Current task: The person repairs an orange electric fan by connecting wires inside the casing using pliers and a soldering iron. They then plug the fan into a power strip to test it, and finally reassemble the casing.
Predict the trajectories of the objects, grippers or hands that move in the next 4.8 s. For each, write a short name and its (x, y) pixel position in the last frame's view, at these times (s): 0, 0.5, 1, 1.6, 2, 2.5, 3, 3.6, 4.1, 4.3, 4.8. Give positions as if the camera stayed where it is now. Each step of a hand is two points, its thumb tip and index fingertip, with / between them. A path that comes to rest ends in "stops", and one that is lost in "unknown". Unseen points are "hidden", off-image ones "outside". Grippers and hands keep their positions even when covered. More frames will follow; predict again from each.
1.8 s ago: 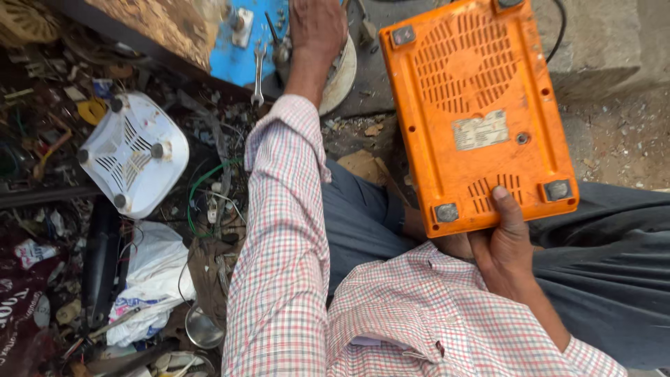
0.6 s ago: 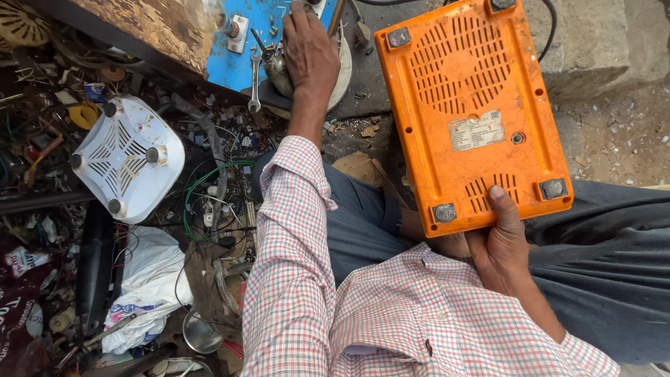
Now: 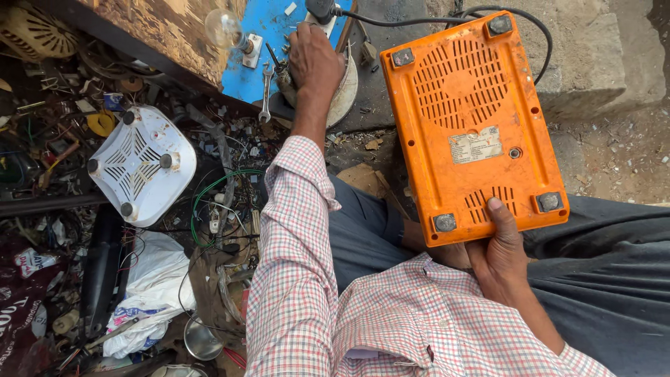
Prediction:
orange vented base cover: (473, 128) (473, 124) (471, 126) (472, 124) (475, 123) (462, 133) (451, 139) stops
black power plug with cord: (322, 8) (322, 8) (322, 8) (322, 8) (322, 8) (322, 8) (322, 8) outside outside outside outside
left hand: (342, 56)/(320, 37) (321, 26)/(314, 12) unknown
right hand: (492, 203)/(490, 184) (493, 204)/(490, 187) (491, 206)/(488, 189) (489, 206)/(489, 189) (487, 205)/(487, 187) (463, 223)/(458, 207) (513, 222)/(488, 194) (323, 14)/outside (325, 5)/outside outside outside

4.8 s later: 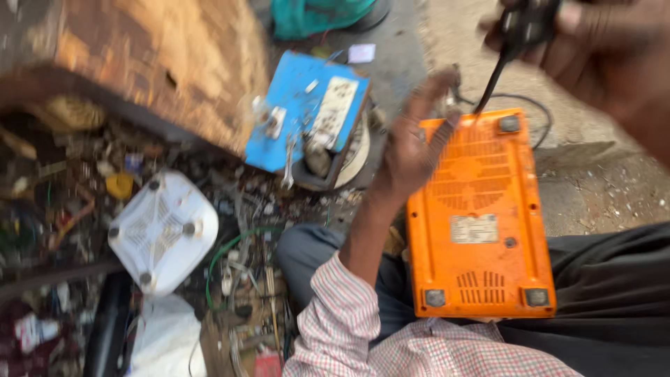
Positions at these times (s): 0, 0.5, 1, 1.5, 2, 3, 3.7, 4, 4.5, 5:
orange vented base cover: (476, 215) (476, 215) (476, 215) (476, 215) (485, 225) (507, 234) (402, 239) (383, 245) (387, 245) (395, 237)
cream appliance housing with motor: hidden hidden hidden hidden hidden hidden (468, 232) (472, 239) (481, 242) (487, 236)
black power plug with cord: (527, 23) (610, 303) (588, 340) outside (578, 322) (621, 340) (578, 327) (587, 327) (578, 322) (581, 321)
left hand: (452, 123)/(440, 86) (512, 286)/(526, 266) (489, 304)/(503, 289) (555, 152)/(578, 106) (428, 156)/(417, 130) (405, 143)/(400, 124) (364, 197)/(379, 190) (365, 219)/(379, 213) (367, 229)/(380, 223) (360, 221)/(372, 215)
right hand: (559, 13)/(526, 8) (607, 307)/(592, 263) (597, 355)/(584, 316) outside (567, 322)/(569, 296) (591, 331)/(604, 313) (551, 321)/(562, 302) (560, 319)/(571, 306) (550, 317)/(561, 299) (558, 324)/(577, 307)

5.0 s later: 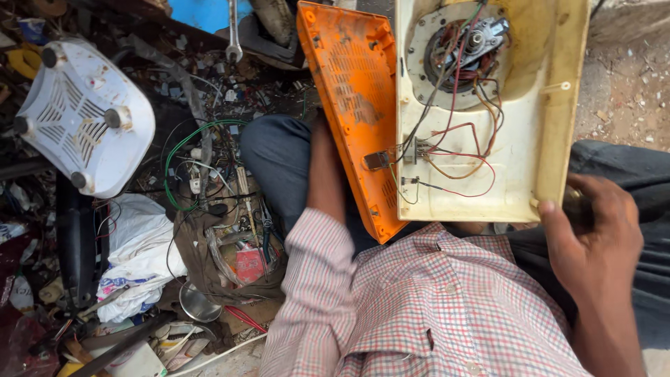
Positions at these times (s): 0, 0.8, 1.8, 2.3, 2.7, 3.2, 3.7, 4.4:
cream appliance housing with motor: (487, 105) (479, 113) (466, 116) (464, 113) (483, 102) stops
black power plug with cord: (574, 201) (496, 237) hidden hidden hidden (493, 251) stops
small black wired switch: (377, 160) (377, 160) (380, 166) (382, 168) (387, 149) (378, 153) (386, 157) hidden
left hand: (336, 96)/(351, 89) (270, 149)/(269, 138) (382, 174)/(380, 170) (391, 180)/(393, 169) (400, 155)/(405, 142) (380, 144)/(380, 132) (403, 160)/(390, 127) (398, 143)/(380, 105)
right hand: (546, 204)/(573, 187) (491, 285)/(487, 245) (446, 239)/(439, 216) (436, 241)/(426, 217) (465, 245)/(471, 211) (524, 147)/(518, 117) (429, 162)/(427, 152) (445, 162)/(455, 157)

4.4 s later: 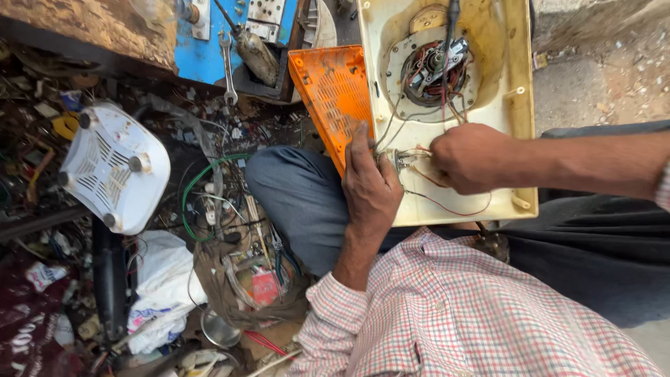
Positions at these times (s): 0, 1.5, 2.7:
red power lead wire: (444, 99) (485, 104) (422, 125)
left hand: (385, 154)/(361, 122) (366, 172)/(357, 147) (411, 150)/(415, 146)
right hand: (435, 167)/(445, 162) (546, 187)/(524, 174) (436, 68)/(429, 75)

